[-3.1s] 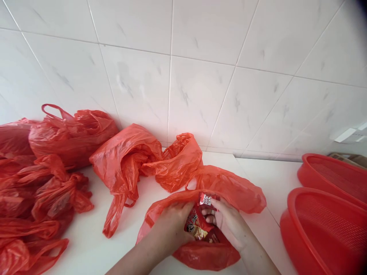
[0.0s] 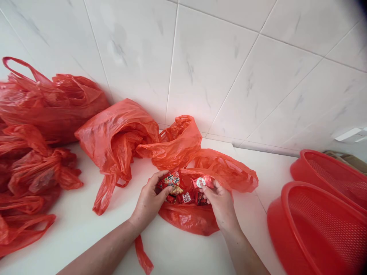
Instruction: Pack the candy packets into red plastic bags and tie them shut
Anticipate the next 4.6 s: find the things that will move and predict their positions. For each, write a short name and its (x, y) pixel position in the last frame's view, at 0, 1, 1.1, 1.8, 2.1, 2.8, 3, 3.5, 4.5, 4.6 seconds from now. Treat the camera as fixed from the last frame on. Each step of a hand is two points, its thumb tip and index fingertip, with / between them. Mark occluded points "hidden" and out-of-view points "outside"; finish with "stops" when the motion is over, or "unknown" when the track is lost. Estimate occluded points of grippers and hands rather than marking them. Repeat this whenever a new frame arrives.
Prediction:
red plastic bag: (189, 208) (189, 207) (189, 207) (189, 208) (191, 205) (189, 205) (192, 206) (190, 207) (183, 203) (182, 205)
red snack packet with yellow picture: (172, 183) (173, 182) (173, 182) (172, 183) (172, 182) (184, 197) (190, 206) (194, 204) hidden hidden
dark brown candy packet: (202, 199) (203, 198) (202, 196) (204, 191) (197, 185) (198, 189) (198, 189) (198, 189) hidden hidden
left hand: (171, 185)/(168, 172) (170, 185)/(167, 173) (170, 185)/(167, 173) (170, 185)/(167, 173) (168, 184)/(165, 172) (180, 197)/(181, 182) (182, 203)/(187, 187) (158, 224)/(169, 206) (145, 233)/(148, 243) (144, 232)/(148, 242)
right hand: (203, 185)/(201, 183) (207, 203)/(203, 198) (207, 201)/(202, 196) (209, 194)/(207, 181) (201, 200)/(194, 188) (207, 220)/(199, 211) (210, 210)/(209, 194) (207, 213)/(204, 195) (179, 218)/(174, 207) (185, 213)/(181, 211)

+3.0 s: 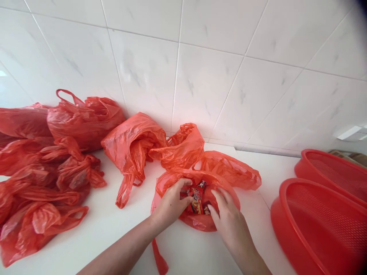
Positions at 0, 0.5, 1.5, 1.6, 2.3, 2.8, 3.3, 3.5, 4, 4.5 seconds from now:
red plastic bag: (198, 200) (197, 202) (190, 198) (190, 200) (190, 200) (189, 202) (191, 202) (191, 199) (191, 198) (196, 204)
red snack packet with yellow picture: (196, 199) (200, 200) hidden hidden hidden hidden (200, 191) (200, 191) (200, 191) hidden
small orange-red candy packet: hidden hidden (185, 208) (190, 205) (193, 207) (196, 207) (197, 205) (197, 204) (189, 211) (180, 211)
left hand: (190, 196)/(193, 183) (170, 215)/(179, 199) (160, 220)/(162, 229) (159, 220)/(162, 229) (157, 221)/(163, 229) (157, 221)/(164, 229) (157, 222)/(164, 231) (166, 222)/(175, 215) (186, 212)/(188, 209) (177, 211)/(178, 215)
right hand: (214, 203)/(213, 190) (212, 207)/(209, 192) (188, 212)/(182, 201) (192, 207)/(189, 206) (196, 210)/(194, 208) (201, 202)/(196, 208) (201, 201)/(198, 209) (202, 197)/(198, 207) (199, 205)/(195, 205) (215, 214)/(211, 216)

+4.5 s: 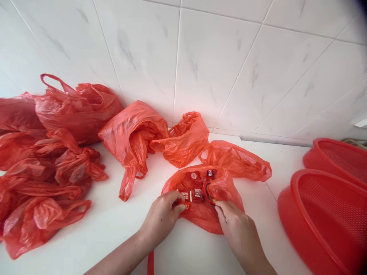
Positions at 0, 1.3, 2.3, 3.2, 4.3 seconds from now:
red plastic bag: (201, 197) (201, 200) (194, 201) (199, 204) (233, 219)
left hand: (182, 204)/(183, 208) (191, 208)/(199, 203) (182, 223)/(181, 234) (187, 222)/(185, 231) (163, 155)/(161, 157)
right hand: (221, 207)/(216, 208) (226, 203)/(227, 191) (217, 203)/(213, 188) (234, 201)/(226, 186) (347, 176)/(324, 197)

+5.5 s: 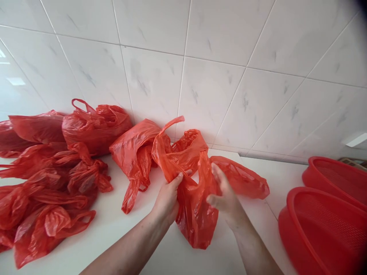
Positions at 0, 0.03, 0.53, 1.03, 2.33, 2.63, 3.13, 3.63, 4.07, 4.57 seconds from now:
red plastic bag: (195, 206) (196, 208) (198, 209) (195, 214) (198, 211) (200, 213) (200, 216) (202, 216) (205, 211) (199, 213)
left hand: (184, 172)/(189, 171) (185, 172)/(190, 171) (184, 174)/(183, 187) (193, 179)/(190, 183) (190, 177)/(195, 181) (193, 179)/(195, 185) (197, 188)/(201, 187) (201, 194)/(210, 189) (192, 218)/(205, 207) (189, 245)/(198, 226)
right hand: (207, 191)/(212, 165) (202, 192)/(207, 166) (224, 171)/(213, 182) (189, 192)/(184, 178) (205, 186)/(187, 184) (197, 195)/(189, 178) (198, 190)/(194, 191) (198, 188)/(193, 178) (209, 178)/(207, 176) (213, 178)/(211, 173)

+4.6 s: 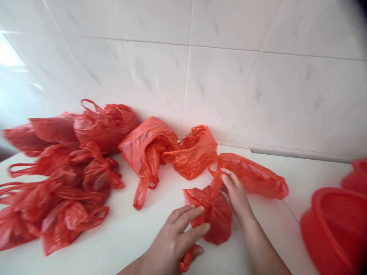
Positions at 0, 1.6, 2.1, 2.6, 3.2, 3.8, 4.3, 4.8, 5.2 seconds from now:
red plastic bag: (212, 214) hidden (87, 171) stops
red plastic bag: (253, 176) (256, 175) (236, 199) (223, 227) (223, 219) (227, 220) (228, 225) (249, 221) (239, 209)
red plastic colander basket: (357, 176) (357, 176) (357, 176) (357, 176) (357, 176) (357, 176) (357, 176) (357, 176) outside
right hand: (225, 176)/(222, 170) (236, 182)/(237, 173) (209, 218)/(206, 216) (223, 241)/(213, 237) (233, 233)/(222, 205) (230, 234)/(219, 214) (233, 242)/(224, 215) outside/(327, 256) outside

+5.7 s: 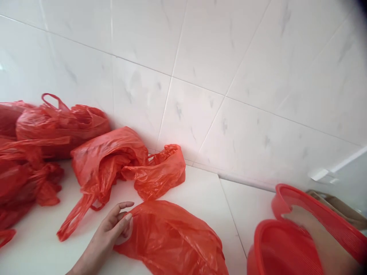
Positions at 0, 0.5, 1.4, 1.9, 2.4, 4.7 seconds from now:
red plastic bag: (172, 241) (169, 237) (152, 252) (155, 247) (157, 248) (160, 255)
red plastic colander basket: (300, 212) (280, 199) (209, 203) (210, 204) (214, 200) outside
red plastic colander basket: (284, 252) (284, 252) (284, 252) (305, 240) (318, 232) (318, 232)
left hand: (132, 214)/(133, 205) (132, 215)/(134, 207) (117, 211)/(120, 214) (122, 211)/(125, 214) (124, 212)/(125, 214) (151, 223)/(171, 211)

